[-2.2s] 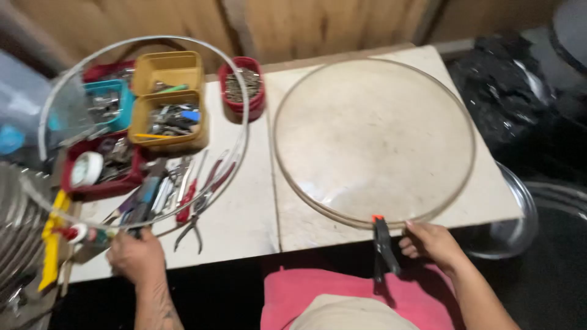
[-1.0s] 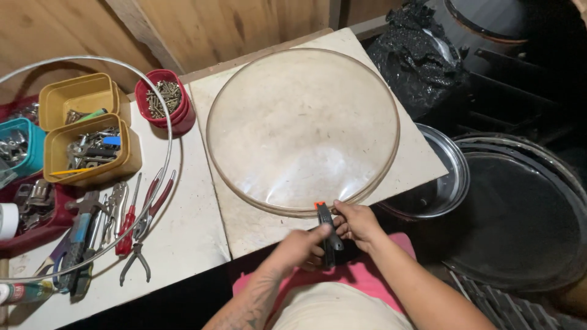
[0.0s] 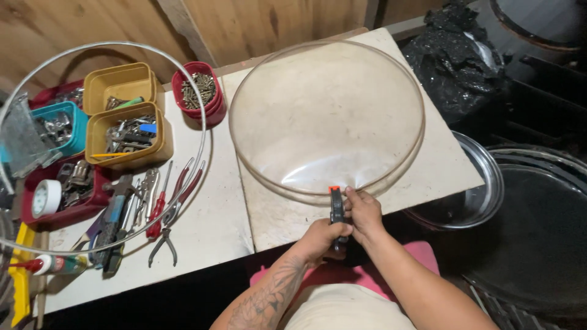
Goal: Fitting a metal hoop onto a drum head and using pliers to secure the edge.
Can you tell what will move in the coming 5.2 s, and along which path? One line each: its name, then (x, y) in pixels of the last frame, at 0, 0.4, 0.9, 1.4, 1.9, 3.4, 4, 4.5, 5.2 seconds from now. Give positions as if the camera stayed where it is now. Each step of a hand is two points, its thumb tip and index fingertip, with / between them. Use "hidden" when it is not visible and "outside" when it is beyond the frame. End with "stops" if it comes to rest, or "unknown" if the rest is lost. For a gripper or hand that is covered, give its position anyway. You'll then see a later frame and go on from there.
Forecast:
black spring clamp with orange tips: (338, 215) (323, 225) (232, 214) (227, 223) stops
left hand: (352, 227)/(346, 229) (337, 249)/(324, 231) (252, 215)/(229, 201) (324, 195)/(329, 202) (316, 194)/(320, 204) (317, 196)/(321, 207) (323, 198)/(324, 212) (319, 199)/(321, 210) (314, 201)/(317, 211)
right hand: (348, 187)/(345, 195) (351, 177)/(349, 183) (346, 182)/(347, 188) (345, 189)/(346, 207) (336, 192)/(336, 206) (332, 191)/(331, 210) (331, 192)/(329, 213) (349, 203)/(338, 209) (341, 198)/(338, 214)

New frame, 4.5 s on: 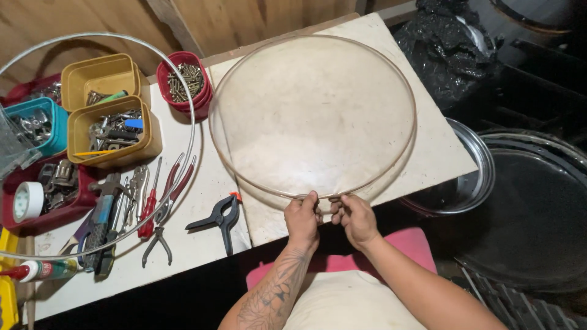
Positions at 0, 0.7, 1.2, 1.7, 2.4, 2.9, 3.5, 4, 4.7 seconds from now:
open silver metal hoop: (84, 146) (84, 146) (84, 146) (84, 146) (84, 146) (84, 146) (84, 146) (80, 141) outside
left hand: (314, 191)/(317, 202) (309, 193)/(313, 204) (317, 196)/(315, 204) (317, 193)/(318, 203) (315, 195)/(315, 205) (318, 195)/(319, 201) (318, 197)/(323, 193) (305, 210)/(309, 208) (311, 202)/(315, 210)
right hand: (344, 193)/(334, 200) (336, 189)/(334, 205) (336, 187)/(334, 198) (335, 188)/(331, 200) (323, 195)/(326, 212) (326, 195)/(329, 209) (284, 201)/(293, 206) (171, 194)/(163, 189) (98, 142)/(79, 150)

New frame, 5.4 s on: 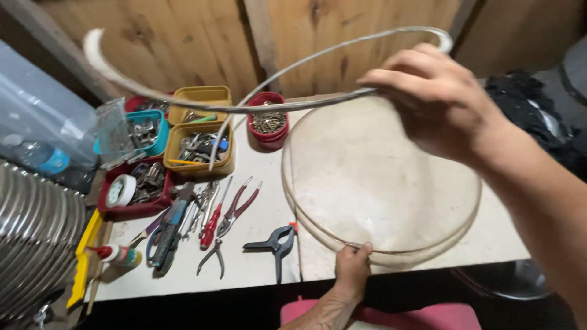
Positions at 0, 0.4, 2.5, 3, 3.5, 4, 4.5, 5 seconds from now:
open silver metal hoop: (271, 82) (437, 115) (550, 275) (449, 215) (404, 186) (406, 181) (409, 185) (404, 182)
clear round drum head: (383, 172) (379, 174) (396, 120) (390, 132) (401, 159) (406, 170) stops
left hand: (369, 244)/(369, 255) (363, 242)/(359, 250) (357, 129)/(356, 141) (360, 155)/(356, 166) (385, 212)/(385, 223) (391, 240)/(392, 250) (385, 249)/(386, 258) (386, 248)/(387, 257)
right hand: (384, 88)/(364, 81) (552, 155)/(541, 137) outside (552, 305)/(515, 285) (500, 242)/(488, 233) (438, 264)/(441, 263) (397, 295)/(400, 310) (423, 278)/(418, 289)

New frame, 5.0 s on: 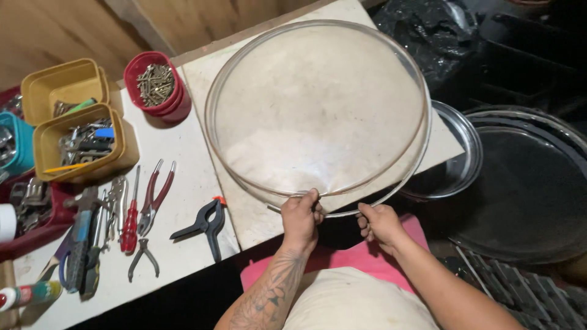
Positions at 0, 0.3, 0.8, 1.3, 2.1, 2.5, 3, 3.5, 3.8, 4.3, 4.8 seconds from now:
left hand: (315, 190)/(317, 199) (319, 188)/(321, 198) (313, 191)/(312, 200) (313, 194)/(313, 203) (321, 197)/(321, 207) (316, 195)/(316, 206) (309, 194)/(309, 205) (309, 195)/(309, 206) (308, 193)/(307, 205) (310, 193)/(310, 205) (291, 215)/(286, 210)
right hand: (359, 205)/(358, 216) (362, 204)/(361, 215) (372, 193)/(373, 204) (342, 215)/(343, 224) (329, 197)/(333, 214) (327, 200)/(334, 216) (342, 195)/(341, 210) (334, 195)/(331, 207) (328, 202)/(332, 214) (329, 198)/(332, 205) (332, 199)/(336, 208)

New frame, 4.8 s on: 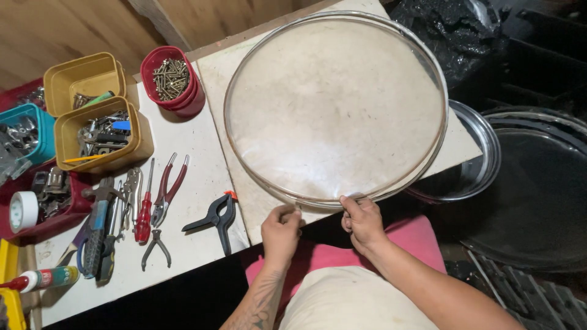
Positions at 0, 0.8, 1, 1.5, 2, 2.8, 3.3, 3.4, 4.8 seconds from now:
left hand: (300, 212)/(295, 207) (318, 204)/(315, 200) (322, 206)/(319, 202) (337, 206)/(336, 201) (340, 208)/(338, 208) (332, 202)/(329, 204) (329, 198)/(327, 202) (328, 199)/(326, 202) (324, 196)/(320, 203)
right hand: (342, 197)/(346, 207) (340, 196)/(350, 213) (339, 197)/(350, 213) (341, 198)/(349, 211) (339, 198)/(346, 211) (340, 199)/(343, 209) (340, 198)/(340, 207) (339, 197)/(342, 206) (353, 203)/(364, 191)

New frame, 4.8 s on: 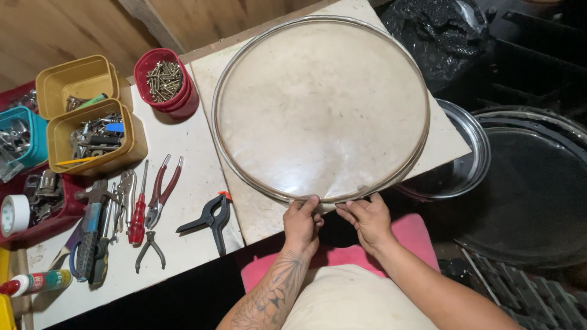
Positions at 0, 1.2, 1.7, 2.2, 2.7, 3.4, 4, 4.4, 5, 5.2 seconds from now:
left hand: (317, 196)/(313, 202) (316, 196)/(313, 201) (316, 197)/(314, 200) (314, 198)/(311, 199) (313, 198)/(310, 200) (313, 199)/(310, 201) (314, 198)/(311, 200) (314, 199)/(312, 201) (304, 234)/(306, 225) (281, 238)/(279, 233)
right hand: (346, 202)/(357, 190) (345, 194)/(349, 189) (345, 195)/(347, 189) (344, 194)/(346, 191) (346, 194)/(337, 209) (341, 197)/(338, 208) (326, 201)/(327, 212) (327, 201)/(329, 213) (327, 199)/(334, 210) (328, 198)/(338, 211)

